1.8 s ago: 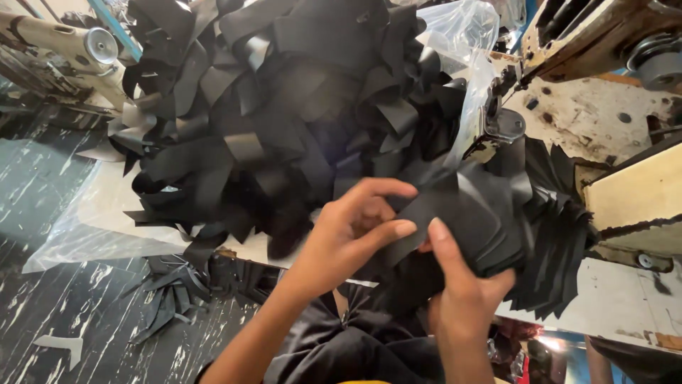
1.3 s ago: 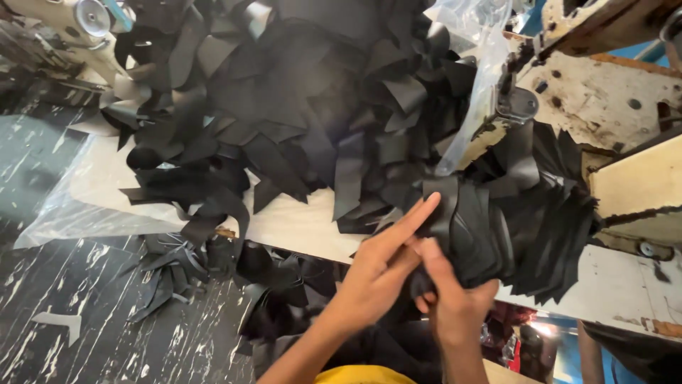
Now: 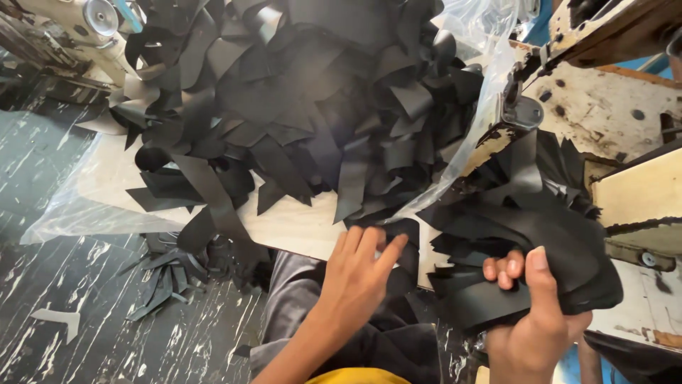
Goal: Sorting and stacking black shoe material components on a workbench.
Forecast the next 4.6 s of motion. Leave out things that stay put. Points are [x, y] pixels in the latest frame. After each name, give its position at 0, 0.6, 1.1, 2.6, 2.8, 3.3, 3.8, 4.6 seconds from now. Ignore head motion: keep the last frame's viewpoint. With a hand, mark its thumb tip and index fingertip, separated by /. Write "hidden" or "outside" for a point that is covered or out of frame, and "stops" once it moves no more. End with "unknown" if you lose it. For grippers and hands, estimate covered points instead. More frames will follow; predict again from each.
bundle of black shoe strips: [527, 251] [526, 253] [519, 263] [418, 247] [431, 242] [458, 248] [413, 231] [410, 228]
black shoe strip: [403, 251] [394, 255] [378, 236] [373, 226] hidden hidden hidden hidden
left hand: [386, 258]/[404, 234] [383, 261]/[371, 213] [372, 237]/[359, 228] [387, 222]/[371, 209] [289, 193]/[288, 178] [256, 191]/[237, 186] [387, 287]/[397, 252] [382, 291]/[387, 225]
right hand: [536, 259]/[542, 250] [523, 257]/[527, 247] [510, 266]/[514, 250] [396, 301]/[397, 241] [433, 277]/[424, 252] [454, 264]/[449, 246] [384, 265]/[395, 213] [380, 259]/[379, 239]

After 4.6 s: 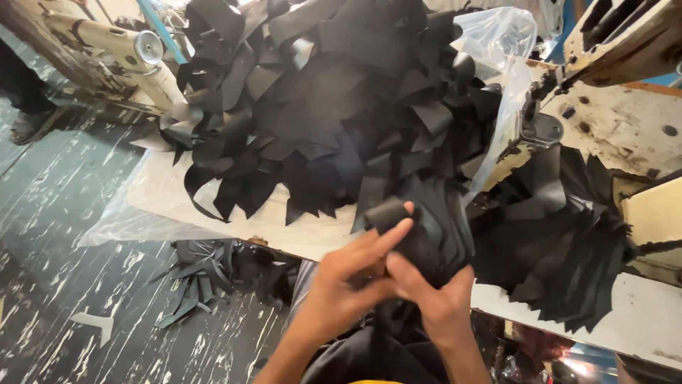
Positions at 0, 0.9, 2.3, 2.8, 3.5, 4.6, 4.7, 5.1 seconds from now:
bundle of black shoe strips: [432, 235] [453, 233] [536, 259] [504, 268] [506, 272] [492, 279] [481, 275] [525, 266]
left hand: [403, 295]/[409, 231] [376, 271]/[351, 200] [305, 170]/[308, 164] [313, 161]/[311, 140] [273, 175]/[251, 140] [388, 225]/[386, 196] [430, 237]/[438, 218] [282, 186]/[294, 167]
right hand: [402, 264]/[401, 246] [426, 254]/[423, 246] [556, 290]/[562, 263] [489, 266]/[500, 253] [540, 295]/[491, 250] [473, 272]/[487, 259] [462, 280]/[461, 258] [550, 275]/[544, 259]

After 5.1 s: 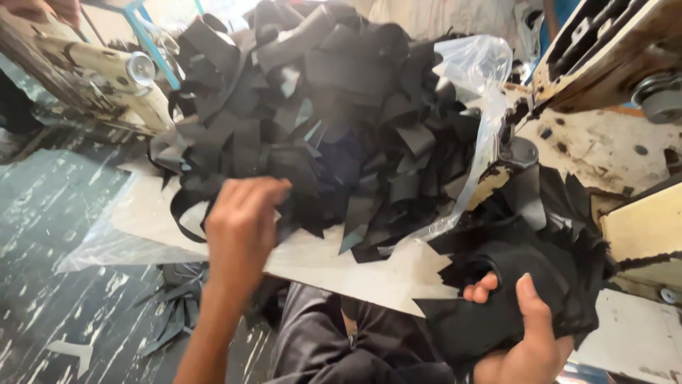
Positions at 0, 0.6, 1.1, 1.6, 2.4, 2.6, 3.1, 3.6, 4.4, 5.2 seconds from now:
bundle of black shoe strips: [506, 277] [482, 277] [458, 256] [443, 254] [570, 261] [576, 266] [492, 268] [492, 264] [458, 272] [584, 306]
left hand: [271, 205]/[283, 187] [308, 185]/[318, 177] [401, 236]/[406, 227] [412, 248]/[402, 222] [379, 241]/[362, 188] [355, 238]/[361, 190] [463, 379]/[455, 267] [407, 308]/[408, 291] [434, 258]/[436, 244] [550, 277]/[589, 268]
right hand: [529, 285]/[523, 270] [467, 279]/[470, 265] [408, 267]/[435, 255] [436, 248]/[455, 241] [655, 262]/outside [645, 281]/outside [585, 305]/[628, 227] [590, 297]/[598, 255] [468, 305]/[496, 282] [540, 380]/[529, 342]

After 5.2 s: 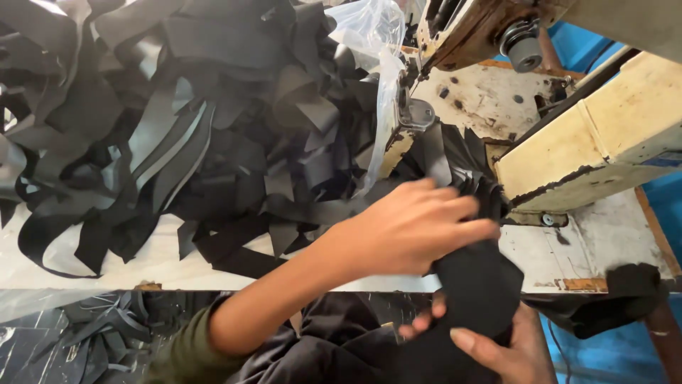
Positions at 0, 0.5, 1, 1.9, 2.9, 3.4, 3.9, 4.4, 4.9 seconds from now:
bundle of black shoe strips: [474, 283] [433, 225] [392, 213] stops
small bundle of black shoe strips: hidden hidden hidden [300, 252] [380, 227] [369, 254] [385, 245] [364, 246] [356, 230]
left hand: [453, 243]/[483, 227] [489, 154]/[500, 136] [310, 241]/[308, 236] [259, 250]/[263, 233] [307, 301]/[316, 293] [252, 235]/[244, 212] [168, 176]/[142, 137] [227, 220]/[212, 202] [292, 240]/[293, 210]
right hand: [457, 341]/[444, 307] [454, 184]/[448, 171] [479, 236]/[484, 230] [331, 267]/[306, 226] [393, 242]/[376, 230] [385, 270]/[358, 281] [394, 242]/[373, 250] [356, 251]/[341, 244] [324, 250]/[332, 238]

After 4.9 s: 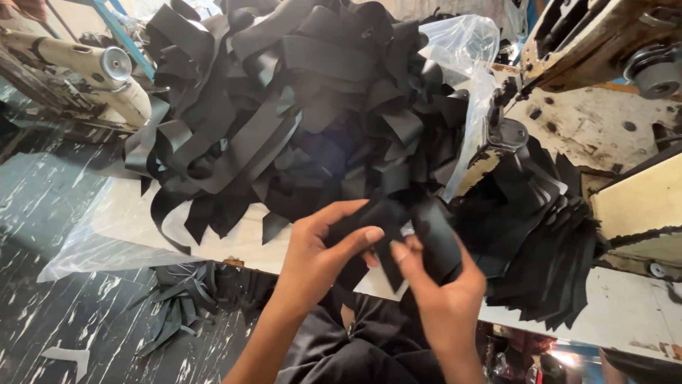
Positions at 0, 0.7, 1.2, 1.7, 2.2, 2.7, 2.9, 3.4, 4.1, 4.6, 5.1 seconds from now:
small bundle of black shoe strips: [437, 240] [483, 211] [406, 257] [568, 275] [426, 275] [458, 262] [412, 235] [480, 241] [452, 252] [498, 263] [455, 261]
left hand: [374, 238]/[378, 210] [377, 239]/[389, 232] [379, 236]/[391, 236] [335, 262]/[343, 211] [350, 226]/[317, 164] [257, 217]/[264, 184] [374, 262]/[377, 263] [349, 233]/[338, 215] [428, 334]/[448, 278] [325, 213]/[319, 188] [301, 218]/[232, 161]
right hand: [402, 254]/[410, 243] [471, 207]/[453, 203] [393, 268]/[393, 249] [569, 283]/[542, 258] [430, 277]/[402, 294] [449, 267]/[428, 269] [387, 255]/[394, 243] [475, 253]/[466, 240] [468, 299]/[437, 264] [476, 297]/[469, 257] [467, 268]/[449, 255]

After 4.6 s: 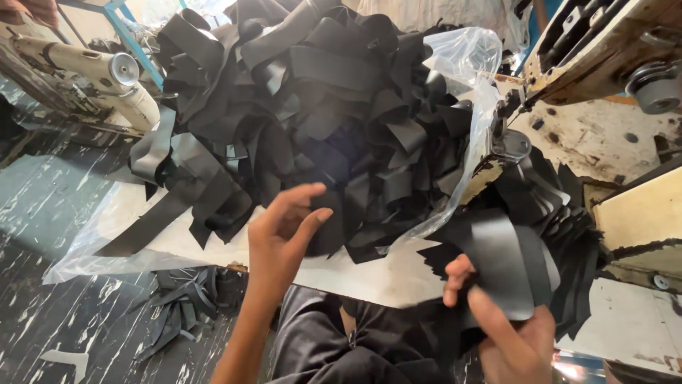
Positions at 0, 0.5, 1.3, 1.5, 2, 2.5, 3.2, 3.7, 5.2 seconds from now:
small bundle of black shoe strips: [501, 267] [458, 265] [450, 246] [373, 289] [478, 253] [427, 262] [443, 248] [441, 243] [432, 256]
long curved black shoe strip: [158, 219] [158, 219] [158, 219] [158, 219] [178, 198] [349, 235] hidden hidden hidden
left hand: [329, 217]/[323, 192] [305, 222]/[237, 166] [278, 277]/[292, 266] [357, 338]/[373, 324] [197, 209]/[169, 187] [315, 266]/[296, 192] [280, 221]/[263, 206] [353, 296]/[362, 284] [387, 312]/[399, 253]
right hand: [479, 301]/[472, 261] [470, 271]/[452, 258] [445, 242]/[428, 240] [390, 369]/[377, 290] [480, 258]/[469, 252] [404, 278]/[393, 249] [425, 259]/[417, 246] [416, 246]/[415, 248] [403, 273]/[409, 255]

